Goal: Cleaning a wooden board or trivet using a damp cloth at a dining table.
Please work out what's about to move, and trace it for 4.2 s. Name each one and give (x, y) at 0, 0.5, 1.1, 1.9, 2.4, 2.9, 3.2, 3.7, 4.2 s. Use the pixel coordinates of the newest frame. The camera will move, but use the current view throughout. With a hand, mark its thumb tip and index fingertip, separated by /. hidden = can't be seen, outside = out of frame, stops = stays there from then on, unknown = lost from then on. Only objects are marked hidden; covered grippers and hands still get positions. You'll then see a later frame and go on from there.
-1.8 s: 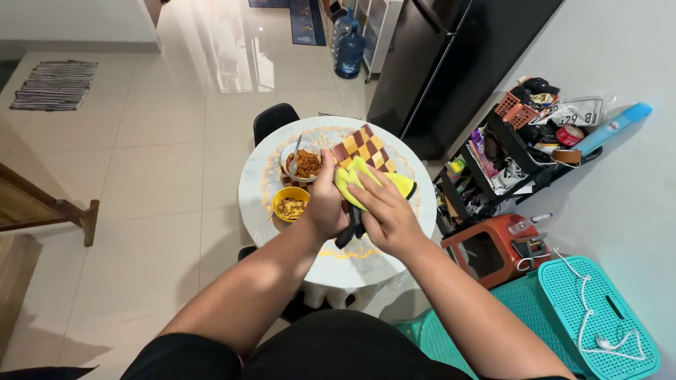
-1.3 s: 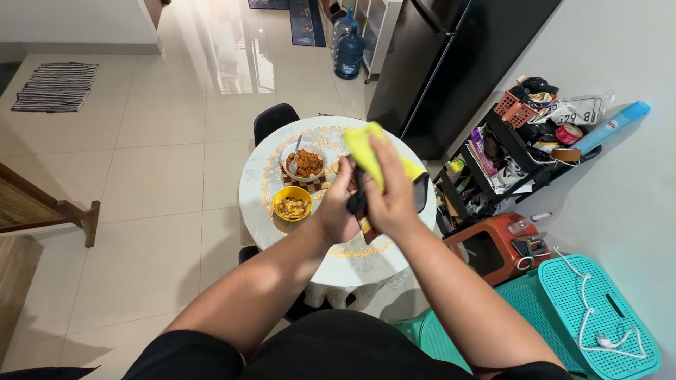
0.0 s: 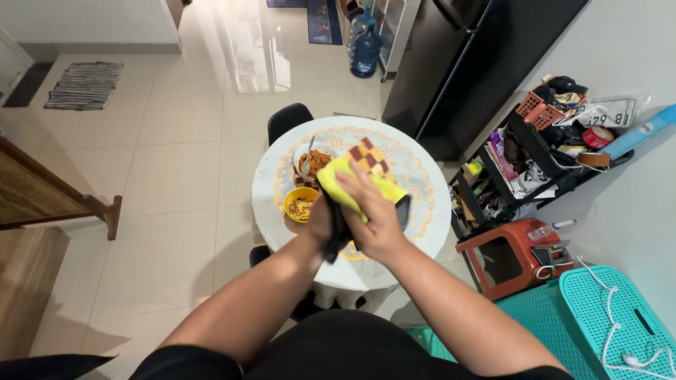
yellow cloth with black trim: (353, 188) (427, 185) (400, 203) (404, 183) (409, 175) (372, 229) (378, 222) (375, 226) (451, 218)
checkered wooden trivet: (365, 171) (329, 192) (340, 204) (339, 215) (330, 218) (393, 260) (392, 263) (369, 222) (358, 184)
left hand: (331, 178)/(358, 177) (294, 172)/(330, 166) (312, 178)/(341, 179) (316, 192)/(339, 198) (306, 197)/(329, 200) (336, 201)/(366, 208) (338, 205)/(372, 209) (335, 198)/(369, 200) (336, 172)/(355, 161)
right hand: (350, 203)/(343, 175) (430, 174)/(426, 175) (469, 186)/(410, 175) (430, 176)/(428, 166) (446, 149)/(433, 146) (403, 194)/(404, 183) (406, 204)/(406, 190) (385, 225)/(402, 191) (470, 218)/(472, 204)

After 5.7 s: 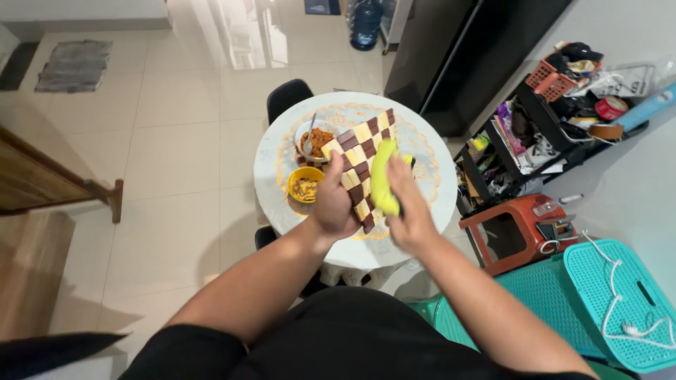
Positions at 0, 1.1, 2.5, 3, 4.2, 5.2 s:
yellow cloth with black trim: (386, 177) (403, 185) (388, 141) (383, 168) (350, 149) (367, 178)
checkered wooden trivet: (361, 167) (381, 163) (378, 190) (407, 188) (353, 198) (373, 138)
left hand: (335, 150)/(381, 144) (354, 146)/(396, 142) (354, 156)/(398, 158) (365, 175)/(392, 171) (329, 162)/(368, 160) (331, 134)/(383, 138)
right hand: (396, 202)/(393, 162) (407, 212)/(404, 170) (389, 192)/(373, 143) (379, 208)/(367, 159) (357, 183)/(340, 141) (362, 219)/(350, 178)

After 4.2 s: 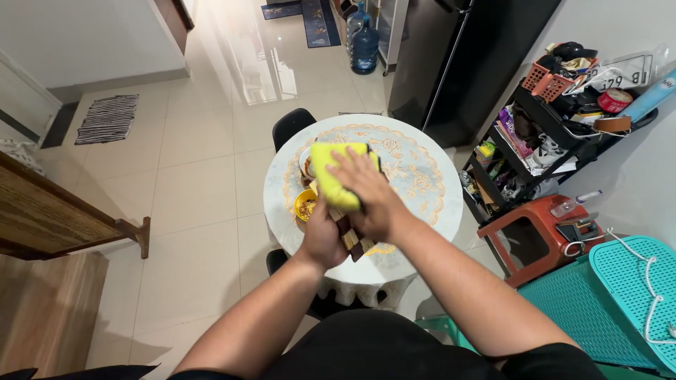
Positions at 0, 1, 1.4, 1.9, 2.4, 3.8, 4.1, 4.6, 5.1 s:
yellow cloth with black trim: (338, 172) (355, 198) (391, 173) (396, 163) (371, 165) (408, 168) (375, 207) (387, 200) (385, 164)
checkered wooden trivet: (350, 218) (360, 159) (358, 176) (373, 198) (377, 204) (387, 197) (378, 166) (364, 178) (365, 196)
left hand: (323, 186)/(360, 180) (321, 161)/(369, 159) (323, 157)/(366, 144) (350, 170)/(393, 166) (358, 174)/(391, 167) (363, 170)/(404, 165) (349, 157)/(392, 153) (336, 166)/(378, 158) (344, 173)/(386, 169)
right hand: (350, 203)/(327, 166) (356, 238)/(338, 200) (390, 206)/(386, 164) (395, 199)/(389, 153) (383, 197)/(366, 157) (405, 196)/(406, 159) (385, 242)/(363, 204) (400, 233)/(378, 195) (383, 196)/(379, 156)

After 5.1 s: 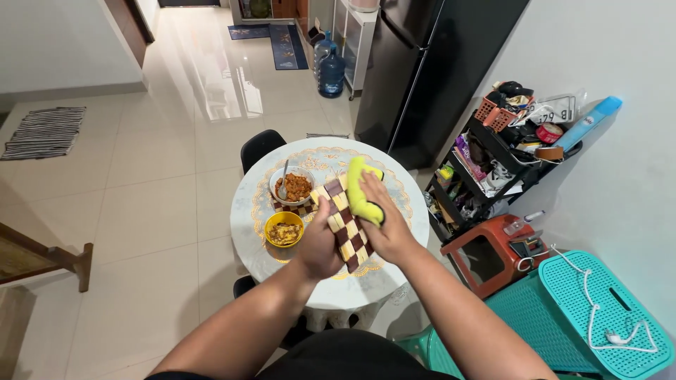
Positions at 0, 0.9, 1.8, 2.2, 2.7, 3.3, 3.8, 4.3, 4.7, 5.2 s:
yellow cloth with black trim: (363, 188) (359, 222) (347, 189) (313, 221) (307, 227) (349, 233) (387, 210) (340, 195) (264, 216) (262, 205)
checkered wooden trivet: (344, 218) (348, 187) (345, 235) (315, 184) (312, 190) (340, 197) (341, 220) (349, 246) (312, 192) (292, 197)
left hand: (324, 196)/(364, 193) (318, 179)/(360, 171) (320, 205)/(361, 208) (283, 189)/(329, 194) (280, 192)/(318, 183) (309, 194)/(353, 192) (328, 200)/(370, 198) (333, 219)/(361, 221) (263, 192)/(302, 187) (234, 178)/(277, 171)
right hand: (362, 218)/(359, 180) (363, 253)/(351, 217) (354, 228)/(337, 181) (326, 262)/(303, 225) (325, 253)/(311, 226) (358, 260)/(345, 233) (383, 243)/(375, 206) (349, 223)/(337, 187) (299, 256)/(274, 221) (296, 241)/(278, 207)

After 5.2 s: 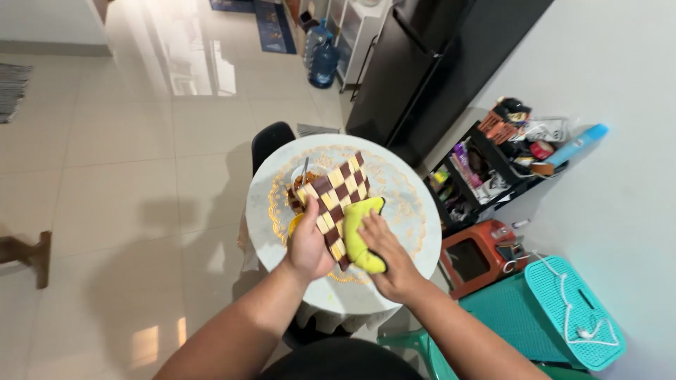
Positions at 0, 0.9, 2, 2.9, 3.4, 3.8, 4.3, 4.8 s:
yellow cloth with black trim: (362, 232) (402, 268) (402, 260) (382, 257) stops
checkered wooden trivet: (336, 206) (360, 241) (370, 213) stops
checkered wooden trivet: (294, 199) (294, 199) (294, 199) (294, 199) (320, 203) (325, 178) (323, 208) (322, 207)
white bowl of stew with spoon: (306, 180) (306, 180) (306, 180) (305, 200) (222, 266) (213, 302) (232, 288) (259, 279)
yellow bowl of food: (295, 225) (295, 225) (295, 225) (295, 225) (295, 225) (295, 225) (295, 225) (324, 238)
left hand: (311, 196)/(352, 188) (346, 213)/(363, 215) (305, 228)/(302, 222) (287, 216)/(284, 203) (210, 298)/(198, 288) (198, 336)/(187, 327) (219, 322)/(208, 311) (243, 309)/(234, 297)
right hand: (371, 261)/(358, 227) (400, 241)/(386, 245) (397, 241)/(407, 244) (355, 221)/(361, 212) (334, 202)/(339, 199) (331, 195)/(326, 189) (330, 223)/(327, 217) (339, 241)/(337, 241)

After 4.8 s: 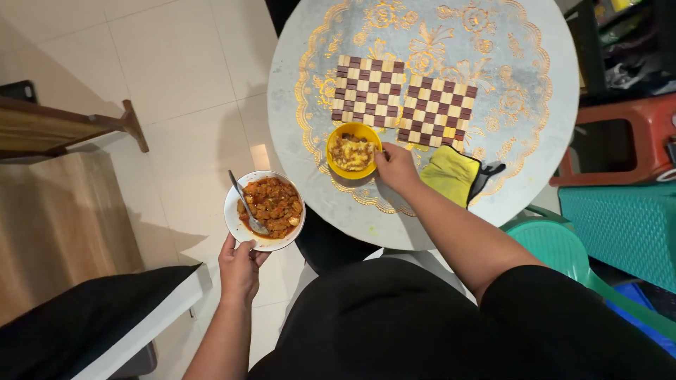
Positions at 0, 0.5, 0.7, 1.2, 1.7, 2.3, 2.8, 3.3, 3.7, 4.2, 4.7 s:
yellow cloth with black trim: (454, 175) (454, 175) (454, 175) (454, 175) (454, 175) (454, 175) (454, 175) (454, 175) (454, 175) (429, 167) (355, 209)
white bowl of stew with spoon: (265, 210) (292, 201) (317, 177) (360, 76) (364, 74) (351, 72) stops
yellow bowl of food: (354, 151) (438, 107) (445, 107) (424, 100) stops
left hand: (252, 243)/(244, 223) (273, 230)/(268, 210) (294, 205)/(285, 182) (338, 106)/(328, 86) (345, 105)/(338, 92) (261, 280)/(250, 278) unknown
right hand: (376, 152)/(375, 148) (455, 120)/(449, 122) (464, 127)/(458, 126) (428, 199)/(431, 172) (428, 197)/(430, 170) (463, 256)/(466, 243) unknown

